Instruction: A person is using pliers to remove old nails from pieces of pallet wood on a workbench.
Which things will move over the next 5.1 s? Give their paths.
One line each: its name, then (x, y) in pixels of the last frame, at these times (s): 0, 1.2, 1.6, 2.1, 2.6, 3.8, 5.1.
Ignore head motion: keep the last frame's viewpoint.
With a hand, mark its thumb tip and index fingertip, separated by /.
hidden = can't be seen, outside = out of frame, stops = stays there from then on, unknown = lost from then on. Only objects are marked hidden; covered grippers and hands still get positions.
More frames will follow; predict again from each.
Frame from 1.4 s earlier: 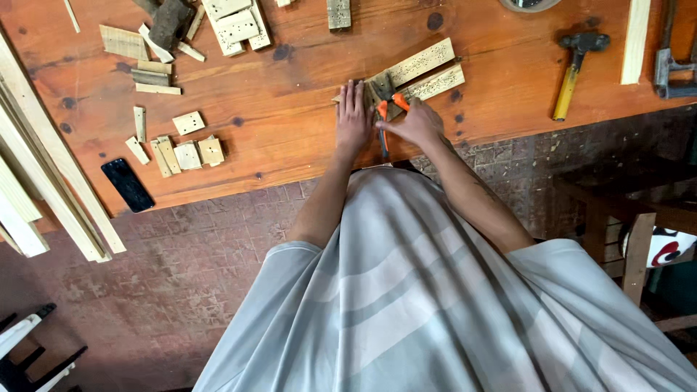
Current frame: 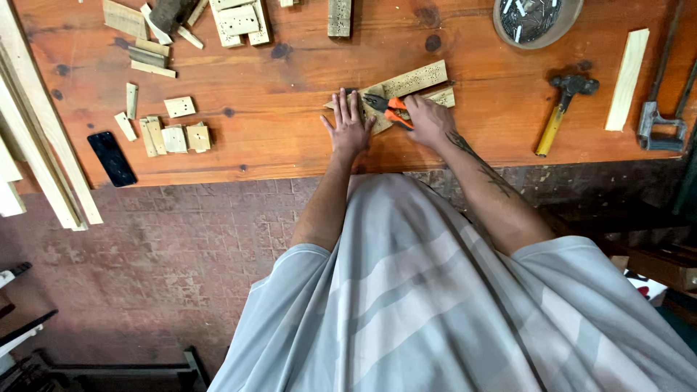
orange-handled pliers: (392, 110) (528, 36) (419, 128) (389, 133) (386, 131) (394, 124) (526, 37)
wide flat wood block: (371, 110) (375, 106) (376, 107) (376, 104) (375, 102) (379, 92) (383, 88)
left hand: (376, 117)/(355, 92) (376, 114)/(354, 90) (371, 115)/(354, 91) (362, 113)/(356, 88) (364, 138)/(355, 88) (376, 120)/(378, 85) (386, 123)/(383, 66)
right hand: (407, 135)/(409, 110) (525, 45)/(520, 50) (401, 143)/(427, 134) (379, 155)/(405, 143) (373, 156)/(404, 136) (400, 148)/(409, 125) (524, 45)/(522, 51)

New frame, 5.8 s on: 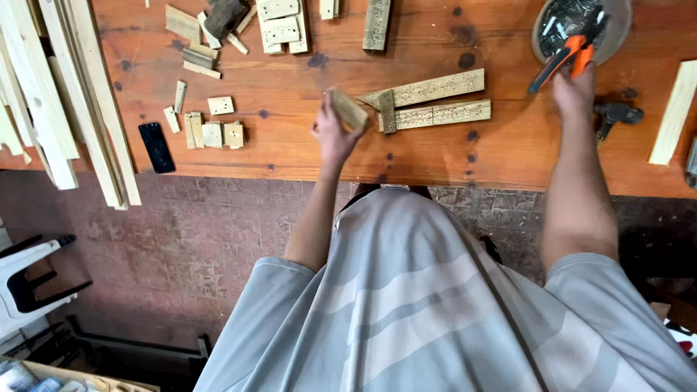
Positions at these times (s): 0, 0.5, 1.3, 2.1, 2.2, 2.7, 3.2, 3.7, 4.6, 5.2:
orange-handled pliers: (578, 47) (545, 98) (417, 142) (391, 138) (391, 138) (396, 138) (397, 138) (398, 137) (417, 146) (413, 134)
wide flat wood block: (347, 109) (213, 98) stops
narrow dark wood block: (387, 111) (387, 111) (387, 111) (387, 111) (387, 111) (387, 111) (387, 111) (387, 108) (401, 116) (399, 108)
left hand: (371, 121)/(329, 87) (238, 93)/(202, 82) (323, 111)/(309, 86) (364, 125)/(370, 102) (368, 122)/(371, 110) (382, 152)/(377, 128) (387, 137)/(379, 113) (388, 135)/(379, 113) (407, 133)/(402, 101) (401, 121)/(399, 102)
right hand: (551, 58)/(570, 49) (516, 106)/(535, 98) (400, 155)/(420, 148) (372, 155)/(407, 149) (371, 154)/(409, 147) (392, 159)/(409, 147) (388, 162)/(405, 153) (387, 162)/(399, 153) (410, 171)/(414, 167) (405, 158)/(411, 156)

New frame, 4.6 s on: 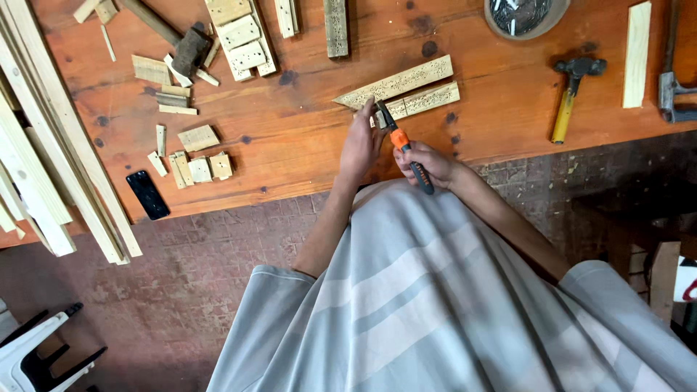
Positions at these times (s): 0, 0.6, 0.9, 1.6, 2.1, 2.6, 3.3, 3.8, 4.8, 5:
orange-handled pliers: (399, 138) (393, 127) (393, 129) (398, 131) (396, 133) (413, 128) (399, 133) (389, 143) (487, 38) (423, 112)
narrow dark wood block: (378, 113) (375, 107) (376, 108) (369, 143) (371, 144) (393, 130) (379, 122) (368, 124) (342, 132) (348, 130)
left hand: (386, 128)/(376, 99) (378, 118)/(373, 101) (376, 119)/(375, 108) (364, 122)/(381, 136) (365, 122)/(380, 135) (386, 112)/(397, 138) (366, 112)/(389, 128) (346, 107)/(366, 127) (346, 140)/(335, 139) (351, 136)/(350, 129)
right hand: (397, 163)/(401, 158) (390, 150)/(395, 148) (384, 152)/(390, 149) (400, 155)/(415, 130) (397, 163)/(413, 138) (406, 155)/(426, 143) (395, 160)/(407, 145) (389, 170)/(402, 157) (477, 44)/(491, 45) (403, 136)/(420, 122)

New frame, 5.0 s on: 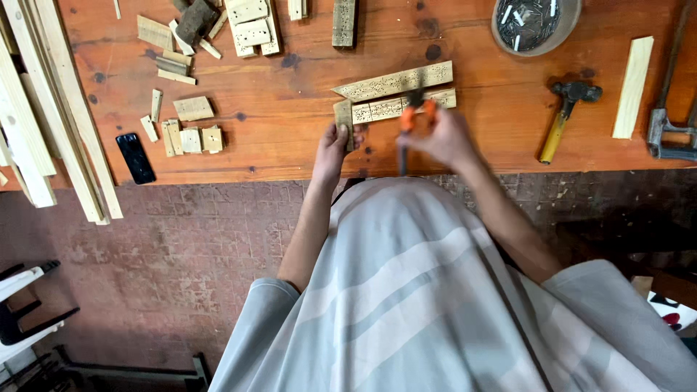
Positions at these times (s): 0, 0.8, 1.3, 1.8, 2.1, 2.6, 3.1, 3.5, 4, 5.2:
orange-handled pliers: (417, 111) (385, 143) (380, 152) (376, 140) (374, 143) (381, 137) (384, 140) (430, 104) (540, 10) (454, 151)
narrow dark wood block: (344, 121) (356, 138) (356, 144) (350, 138) (349, 133) (359, 136) (365, 149) (346, 138) (313, 149) (190, 103)
left hand: (346, 127)/(346, 120) (368, 140)/(363, 149) (359, 145)/(359, 155) (352, 133)/(358, 146) (356, 136)/(348, 147) (363, 135)/(368, 139) (360, 127)/(372, 146) (340, 127)/(354, 139) (320, 151)/(318, 152) (195, 104)/(189, 112)
right hand: (394, 132)/(413, 120) (380, 162)/(401, 147) (381, 177)/(396, 162) (377, 160)/(397, 137) (376, 163)/(395, 147) (385, 158)/(401, 142) (389, 159)/(406, 141) (418, 122)/(437, 113) (525, 23)/(531, 16) (464, 148)/(467, 166)

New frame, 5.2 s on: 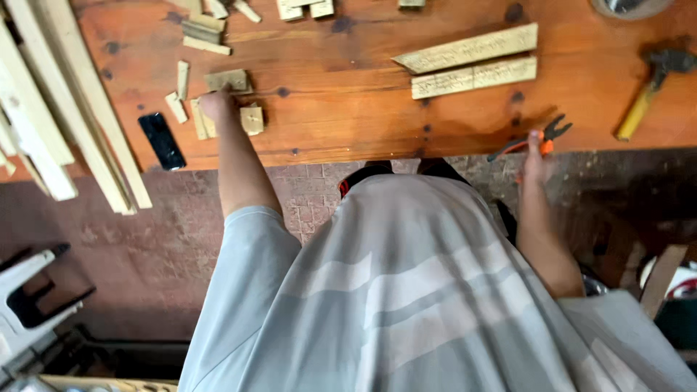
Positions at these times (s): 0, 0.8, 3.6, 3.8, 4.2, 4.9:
orange-handled pliers: (539, 139) (613, 93) (640, 26) (640, 26) (640, 26) (577, 73)
speckled plank with pointed end: (469, 50) (477, 49) hidden outside outside outside
speckled rectangular plank: (474, 77) (487, 76) hidden hidden outside outside
long weathered wood batten: (412, 3) (412, 3) outside outside outside outside
short pale wood strip with nailed blocks: outside outside outside outside outside (403, 59)
left hand: (226, 84)/(220, 93) (436, 110)/(442, 62) outside outside outside (394, 68)/(406, 48)
right hand: (533, 131)/(530, 149) (551, 97)/(566, 103) unknown

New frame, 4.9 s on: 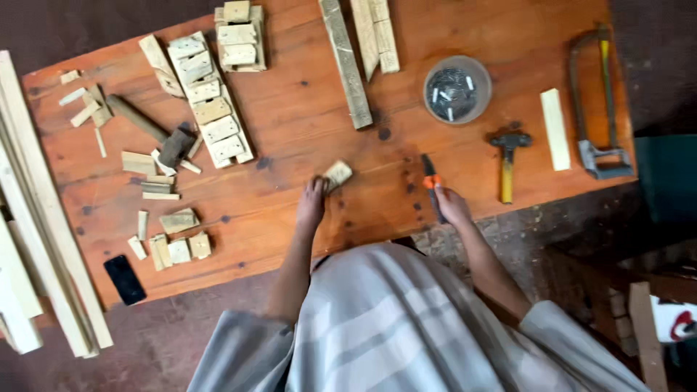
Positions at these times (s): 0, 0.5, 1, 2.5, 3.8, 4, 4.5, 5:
orange-handled pliers: (432, 182) (376, 219) (369, 208) (359, 202) stops
left hand: (320, 190)/(324, 175) (336, 195)/(342, 186) (348, 193)/(346, 185) (351, 187)/(346, 183) (353, 192)/(344, 171) (354, 195)/(339, 171) (352, 195)/(331, 165) (351, 195)/(328, 166)
right hand: (430, 182)/(438, 186) (379, 223)/(397, 223) (366, 223)/(391, 220) (366, 209)/(375, 204) (377, 217)/(382, 192) (376, 217)/(382, 196) (368, 224)/(375, 201) (373, 220)/(378, 194)

